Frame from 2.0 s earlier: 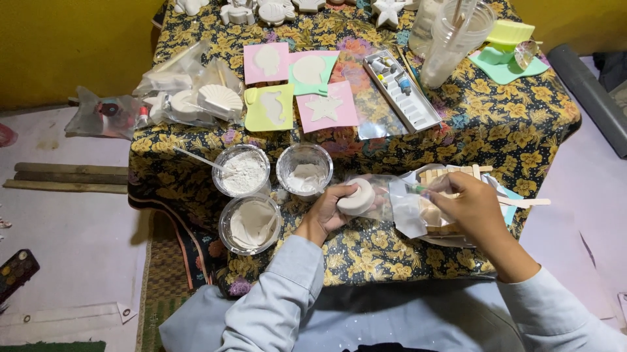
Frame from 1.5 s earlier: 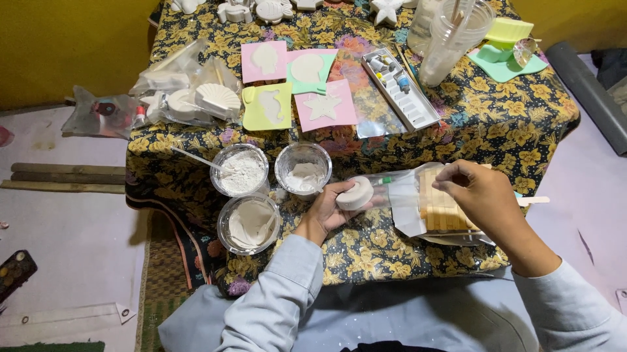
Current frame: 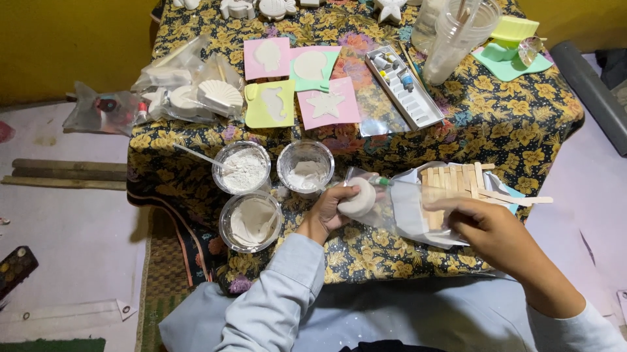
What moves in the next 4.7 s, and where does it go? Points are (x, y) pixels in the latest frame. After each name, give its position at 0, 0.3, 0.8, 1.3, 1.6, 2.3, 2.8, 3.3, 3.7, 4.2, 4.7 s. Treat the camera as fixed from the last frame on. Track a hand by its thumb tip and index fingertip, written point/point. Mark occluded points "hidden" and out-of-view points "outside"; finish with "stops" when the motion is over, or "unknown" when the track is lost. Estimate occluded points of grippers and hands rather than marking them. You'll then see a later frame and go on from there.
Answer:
clear plastic bag with white plaster piece: (384, 206) (389, 198) (392, 171) (393, 180) (394, 184) (396, 183) (397, 185) stops
small green paint tube: (379, 181) (372, 175) (365, 173) (358, 171) stops
thin wooden stick: (409, 65) (409, 65) (409, 65) (409, 65) (409, 65) (409, 64) (406, 73) (455, 109) (513, 165) (551, 180) (542, 162)
paint tube box with white tray: (404, 87) (404, 87) (404, 87) (403, 83) (389, 82) stops
right hand: (457, 225)/(426, 212) (426, 238)/(419, 225) (441, 172)/(427, 168) (409, 133)/(434, 97) (403, 117)/(421, 92) (420, 96)/(428, 97) (417, 96)/(433, 104) (447, 142)/(443, 138) (491, 193)/(496, 184) (530, 193)/(511, 192) (500, 173)/(500, 170)

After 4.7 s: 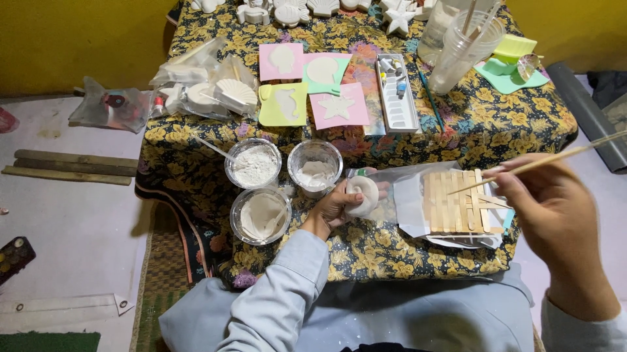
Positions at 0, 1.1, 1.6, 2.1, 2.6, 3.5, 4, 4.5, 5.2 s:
clear plastic bag with white plaster piece: (400, 192) (395, 179) (378, 175) (385, 178) (387, 175) (389, 186) (384, 188) stops
small green paint tube: (358, 173) (350, 171) (349, 184) (348, 196) (348, 190) (352, 195) (355, 197) (350, 196) hidden
thin wooden stick: (539, 163) (399, 191) (391, 188) (391, 189) (393, 181) (399, 189) (390, 189) (376, 189) (378, 181)
left hand: (364, 197)/(373, 173) (364, 193)/(370, 166) (360, 193)/(365, 172) (374, 207)/(369, 188) (374, 206)/(370, 189) (373, 219)/(377, 196) (372, 217)/(374, 194) (368, 216)/(369, 192) (361, 206)/(353, 184)
right hand: (499, 175)/(498, 173) (420, 215)/(443, 171) (412, 166)/(408, 164) (382, 172)/(404, 128) (425, 147)/(414, 150) (401, 161)/(399, 161) (392, 169)/(385, 165) (388, 167)/(376, 164) (409, 176)/(403, 182)

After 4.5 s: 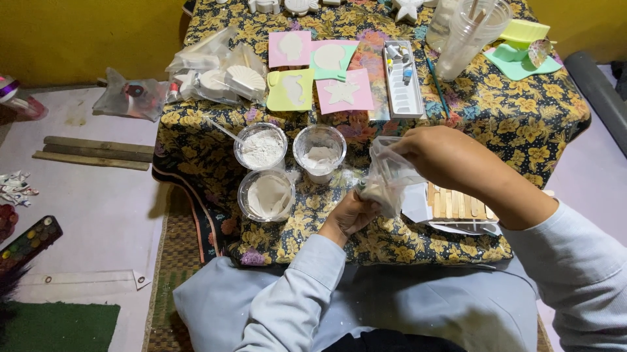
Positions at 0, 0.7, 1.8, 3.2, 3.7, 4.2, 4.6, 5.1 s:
clear plastic bag with white plaster piece: (389, 178) (392, 175) (379, 187) (372, 193) (371, 196) (368, 196) (369, 197) (372, 200)
thin wooden stick: (386, 178) (387, 170) (372, 186) hidden (366, 194) stops
left hand: (378, 207)/(379, 184) (371, 196)/(364, 176) (348, 171)/(355, 172) (370, 204)/(363, 202) (353, 187)/(357, 208) (350, 193)/(352, 191) (370, 204)/(359, 195) (364, 191)/(365, 193)
right hand: (399, 156)/(387, 153) (420, 166)/(413, 172) (408, 208)/(413, 150) (382, 218)/(377, 183) (389, 199)/(382, 195) (393, 193)/(387, 193) (394, 192)/(387, 192) (375, 201)/(376, 194)

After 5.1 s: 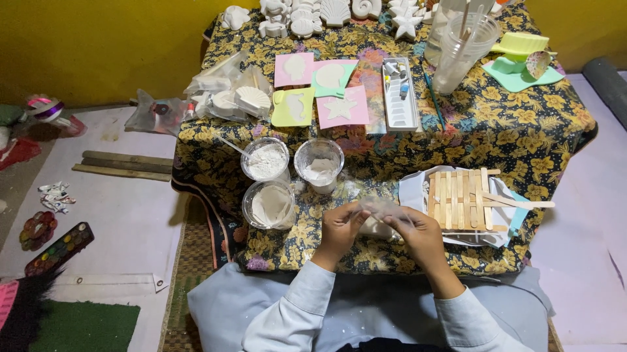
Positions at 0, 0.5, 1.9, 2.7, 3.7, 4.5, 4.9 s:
left hand: (371, 208)/(372, 211) (365, 200)/(365, 199) (364, 192)/(363, 194) (384, 201)/(384, 191) (384, 206)/(371, 216) (382, 201)/(372, 193) (384, 206)/(382, 193)
right hand: (382, 218)/(383, 211) (406, 210)/(401, 206) (416, 192)/(412, 194) (420, 203)/(426, 188) (411, 208)/(403, 208) (412, 210)/(403, 214) (401, 215)/(403, 206)

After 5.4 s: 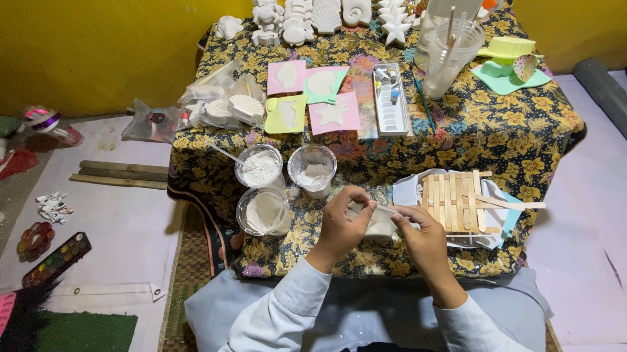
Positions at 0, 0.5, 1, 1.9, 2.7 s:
clear plastic bag with white plaster piece: (380, 219) (382, 219) (383, 222) (382, 221) (402, 179)
left hand: (374, 203)/(368, 200) (383, 207)/(379, 199) (377, 206)/(372, 196) (389, 216)/(381, 202) (361, 215)/(373, 214)
right hand: (388, 215)/(388, 207) (393, 214)/(391, 206) (399, 211)/(397, 205) (401, 216)/(392, 204) (427, 164)/(419, 166)

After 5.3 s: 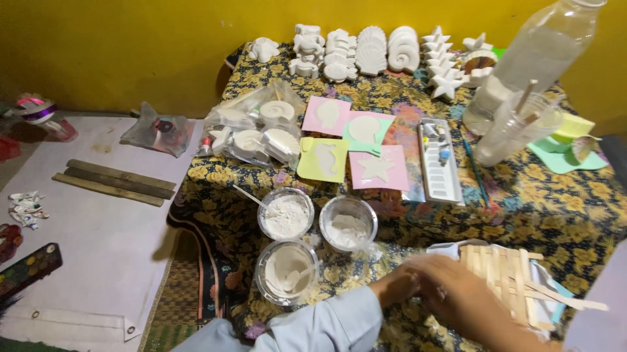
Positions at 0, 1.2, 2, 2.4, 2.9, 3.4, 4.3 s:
paint tube box with white tray: (440, 161) (440, 145) stops
green and pink shell mold with plaster: (366, 130) (366, 130) (368, 125) (399, 97) (443, 221) (403, 277) (400, 269)
left hand: (448, 286)/(447, 288) (388, 278)/(378, 247) (389, 281)/(377, 249) (388, 281)/(377, 250) (388, 276)/(389, 259) (394, 271)/(378, 247) (396, 265)/(382, 244)
right hand: (412, 274)/(398, 255) (419, 168)/(432, 140) (379, 120)/(389, 125) (410, 92)/(412, 100) (458, 207)/(449, 206) (418, 268)/(411, 277) (406, 264)/(404, 278)

